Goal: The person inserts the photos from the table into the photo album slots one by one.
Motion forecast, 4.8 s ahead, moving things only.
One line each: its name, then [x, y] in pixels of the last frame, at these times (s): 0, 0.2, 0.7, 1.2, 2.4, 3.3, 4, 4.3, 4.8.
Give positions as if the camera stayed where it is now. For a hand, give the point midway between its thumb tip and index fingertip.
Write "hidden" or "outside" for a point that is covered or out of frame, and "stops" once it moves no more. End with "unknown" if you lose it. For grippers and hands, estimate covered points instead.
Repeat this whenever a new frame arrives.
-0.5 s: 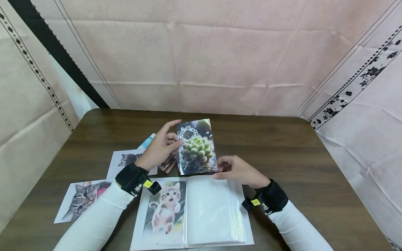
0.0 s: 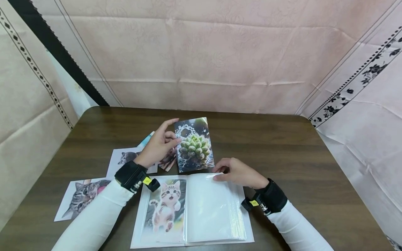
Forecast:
left hand: [178, 129] [178, 129] [179, 130] [179, 130] [179, 130] [178, 130] [178, 132] [179, 133] [182, 136]

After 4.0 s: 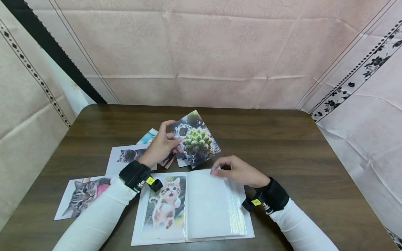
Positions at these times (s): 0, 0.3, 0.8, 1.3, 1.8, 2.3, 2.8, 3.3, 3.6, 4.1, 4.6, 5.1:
succulent plant photo: [195, 139] [196, 139] [197, 145] [197, 147] [196, 140] [199, 142] [198, 143] [196, 144] [196, 146] [196, 147] [197, 150] [198, 152]
left hand: [177, 129] [178, 130] [181, 133] [182, 133] [179, 132] [181, 134] [181, 134] [180, 134] [181, 135] [182, 136] [182, 137] [185, 138]
right hand: [211, 173] [210, 172] [211, 171] [213, 172] [212, 171] [212, 171] [213, 169] [215, 170] [218, 166] stops

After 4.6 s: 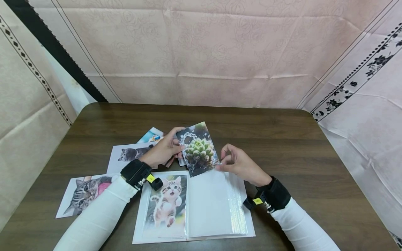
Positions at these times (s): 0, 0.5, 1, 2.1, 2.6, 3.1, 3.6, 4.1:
succulent plant photo: [198, 149] [199, 151] [200, 152] [202, 153] [202, 153] [203, 155] [204, 158] [204, 159]
left hand: [183, 136] [186, 137] [188, 138] [190, 137] [190, 136] [191, 138] [192, 141] [192, 142]

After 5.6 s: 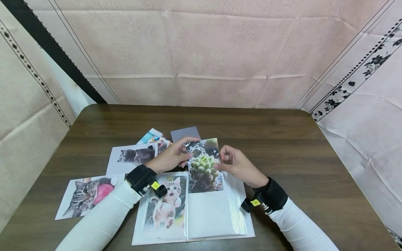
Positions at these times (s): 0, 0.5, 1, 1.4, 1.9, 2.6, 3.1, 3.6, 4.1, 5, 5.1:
succulent plant photo: [205, 165] [205, 167] [205, 171] [206, 175] [207, 179] [208, 184] [208, 189] [209, 193] [209, 197] [209, 202] [209, 202]
left hand: [194, 147] [195, 148] [196, 151] [196, 153] [197, 156] [198, 159] [199, 162] [199, 164] [200, 167] [201, 171] [201, 171]

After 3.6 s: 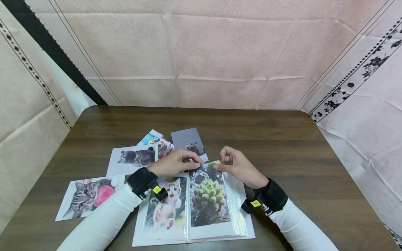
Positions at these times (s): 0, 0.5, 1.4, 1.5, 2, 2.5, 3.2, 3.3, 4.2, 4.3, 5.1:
succulent plant photo: [209, 194] [209, 198] [209, 203] [209, 203] [209, 202] [197, 199] hidden hidden hidden hidden hidden
left hand: [199, 165] [200, 168] [201, 172] [201, 172] [202, 171] [192, 168] [178, 165] [178, 167] [169, 175] stops
right hand: [217, 164] [218, 164] [218, 164] [218, 164] [217, 162] [217, 159] [214, 161] [214, 161] [210, 159] [207, 158] [195, 140]

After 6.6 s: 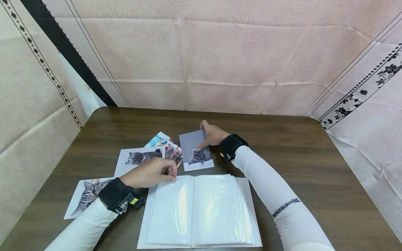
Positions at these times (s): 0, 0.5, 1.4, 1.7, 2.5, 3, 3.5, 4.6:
gray cat photo with gray background: [196, 150] [195, 152] [198, 142] [193, 146] [185, 145] [181, 147] [180, 151] [184, 154]
left hand: [174, 179] [172, 181] [170, 179] [170, 178] [167, 174] [163, 173] stops
right hand: [197, 139] [200, 138] [208, 129] [205, 132] [200, 134] [196, 138] [194, 143] [196, 144]

